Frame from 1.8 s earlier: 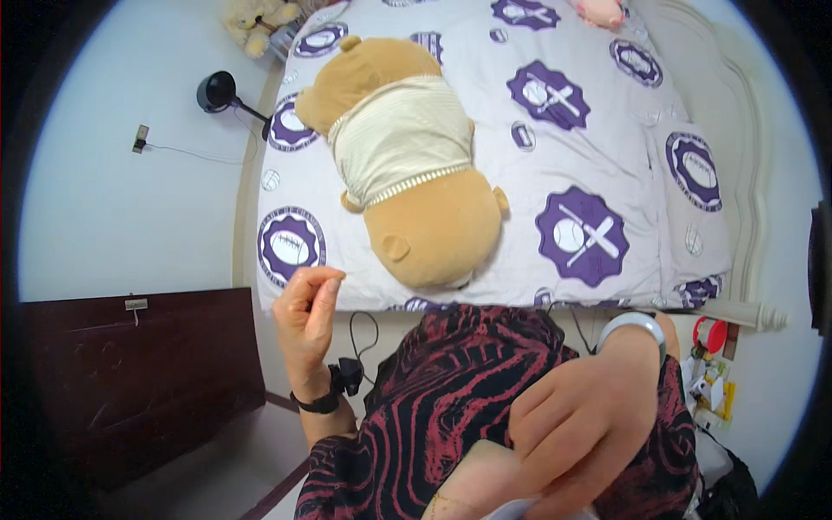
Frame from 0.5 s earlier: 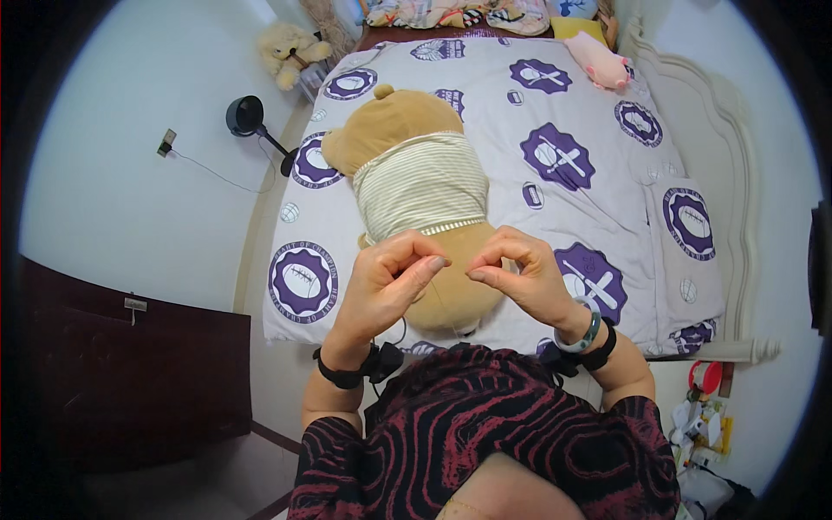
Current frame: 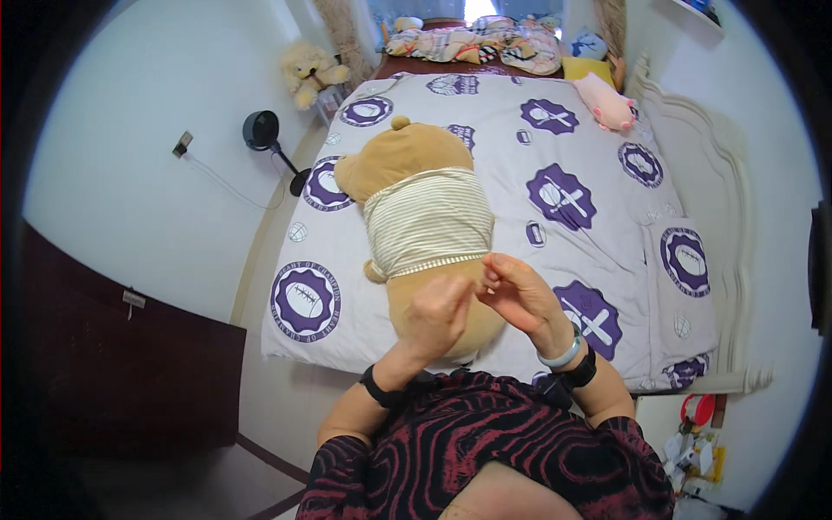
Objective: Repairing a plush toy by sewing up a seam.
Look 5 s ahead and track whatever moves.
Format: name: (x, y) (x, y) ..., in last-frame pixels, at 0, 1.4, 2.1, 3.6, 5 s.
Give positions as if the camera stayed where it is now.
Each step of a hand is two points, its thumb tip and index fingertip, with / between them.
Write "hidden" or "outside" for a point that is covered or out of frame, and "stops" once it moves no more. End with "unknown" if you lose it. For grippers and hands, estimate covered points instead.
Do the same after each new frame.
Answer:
sewing needle with thin thread: (478, 277) (492, 297) (470, 325) (475, 313) (391, 275)
left hand: (466, 286)/(467, 282) (485, 315)/(483, 311) (465, 330)/(464, 333) (472, 308)/(473, 312) (378, 279)/(379, 277)
right hand: (497, 258)/(485, 265) (502, 283)/(499, 289) (480, 329)/(476, 325) (482, 314)/(496, 310) (607, 338)/(614, 325)

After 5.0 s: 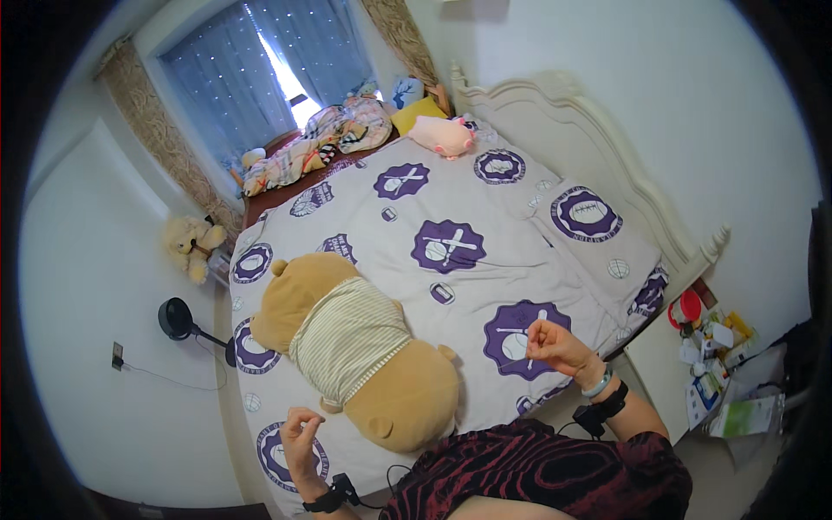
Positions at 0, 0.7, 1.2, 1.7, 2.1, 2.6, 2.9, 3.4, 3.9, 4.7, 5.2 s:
sewing needle with thin thread: (325, 419) (277, 433) (249, 499) outside (261, 517) (272, 492) (287, 477) (377, 407) (367, 360) (364, 393) (359, 389)
left hand: (323, 422)/(323, 420) (273, 436)/(279, 442) (253, 500)/(257, 501) outside (266, 519)/outside (276, 494)/(278, 497) (289, 480)/(291, 482) (373, 408)/(374, 401) (358, 361)/(364, 349) (366, 397)/(362, 392) (356, 391)/(354, 390)
right hand: (532, 353)/(533, 338) (485, 376)/(483, 365) (435, 397)/(429, 383) (420, 423)/(406, 401) (434, 424)/(429, 422) (446, 412)/(430, 403) (449, 415)/(434, 406) (434, 401)/(417, 392) (434, 406)/(421, 398) (416, 428)/(401, 414) (405, 423)/(399, 421)

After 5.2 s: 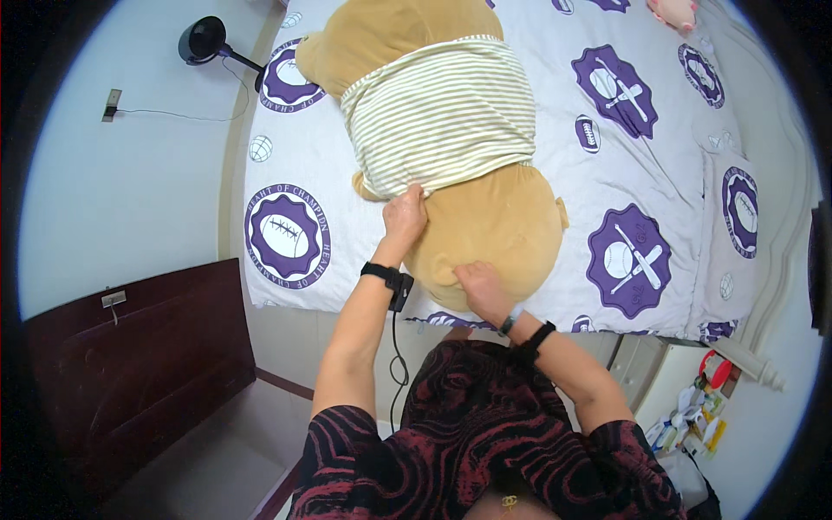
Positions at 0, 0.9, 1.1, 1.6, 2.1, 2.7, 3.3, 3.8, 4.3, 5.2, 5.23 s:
large tan plush bear in striped shirt: (442, 130) (539, 185) (542, 176) (509, 154) (488, 191) (474, 217) (470, 224) (462, 222) (463, 221) (505, 208) (504, 208)
sewing needle with thin thread: (424, 192) (369, 277) (342, 307) (312, 360) (351, 297) hidden hidden hidden hidden hidden hidden
left hand: (417, 193)/(415, 190) (365, 280)/(363, 264) (341, 315)/(339, 301) (311, 361)/(308, 352) (349, 301)/(351, 294) (426, 266)/(427, 234) (432, 294)/(436, 290) (421, 298)/(423, 298) (425, 301)/(424, 300) (425, 260)/(426, 234) (427, 260)/(429, 231)
right hand: (465, 280)/(459, 272) (695, 268)/(695, 265) (623, 233)/(616, 221) (422, 134)/(417, 92) (525, 295)/(519, 278) (546, 350)/(538, 332) (543, 345)/(533, 325) (540, 350)/(523, 323) (537, 354)/(523, 328) (617, 314)/(611, 292) (617, 314)/(611, 293)

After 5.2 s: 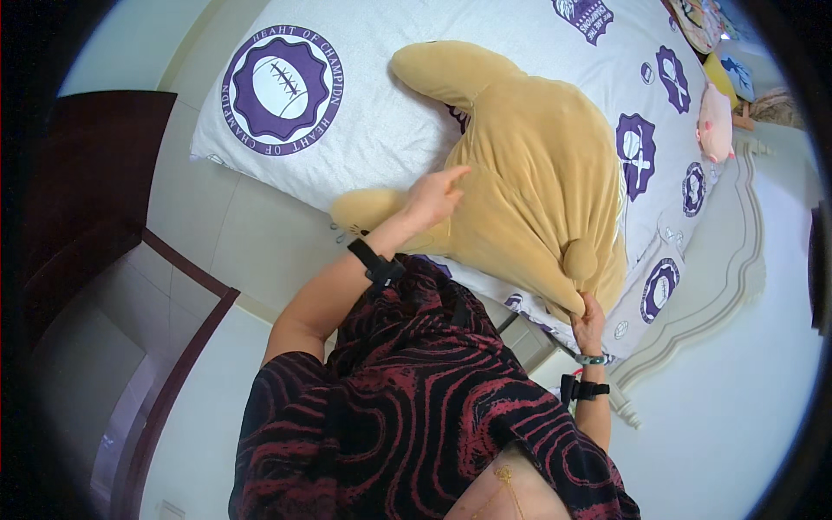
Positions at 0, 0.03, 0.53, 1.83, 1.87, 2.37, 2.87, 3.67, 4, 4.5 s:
large tan plush bear in striped shirt: (533, 188) (533, 188) (523, 204) (520, 215) (520, 216) (529, 212) (534, 215) (531, 222) (532, 223) (544, 252)
sewing needle with thin thread: hidden hidden hidden hidden hidden hidden hidden (526, 46) (414, 169) (275, 142)
left hand: (456, 194)/(466, 171) (459, 196)/(473, 171) (444, 205)/(458, 202) (395, 147)/(388, 143) (393, 140)/(387, 137) (450, 65)/(440, 57) (492, 140)/(482, 131) (526, 60)/(538, 42) (411, 173)/(413, 162) (276, 141)/(271, 135)
right hand: (573, 312)/(577, 295) (573, 312)/(577, 295) (530, 326)/(533, 317) (515, 328)/(519, 321) (515, 328)/(519, 321) (514, 323)/(517, 312) (514, 315)/(519, 299) (622, 154)/(624, 136) (644, 197)/(635, 179) (675, 313)/(672, 294)

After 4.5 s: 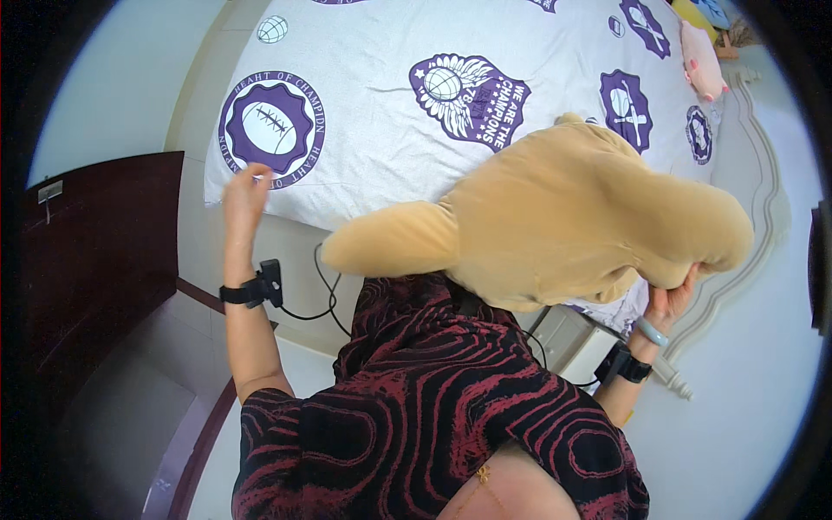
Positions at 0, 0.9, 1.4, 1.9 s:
large tan plush bear in striped shirt: (546, 227) (571, 270) (566, 274) (593, 302)
sewing needle with thin thread: (268, 175) (411, 208) (524, 267) hidden
left hand: (268, 174)/(264, 170) (414, 209)/(407, 204) (525, 272)/(521, 262) (518, 352)/(504, 341)
right hand: (695, 263)/(688, 244) (658, 385)/(661, 370) (631, 402)/(633, 390) (640, 386)/(639, 373)

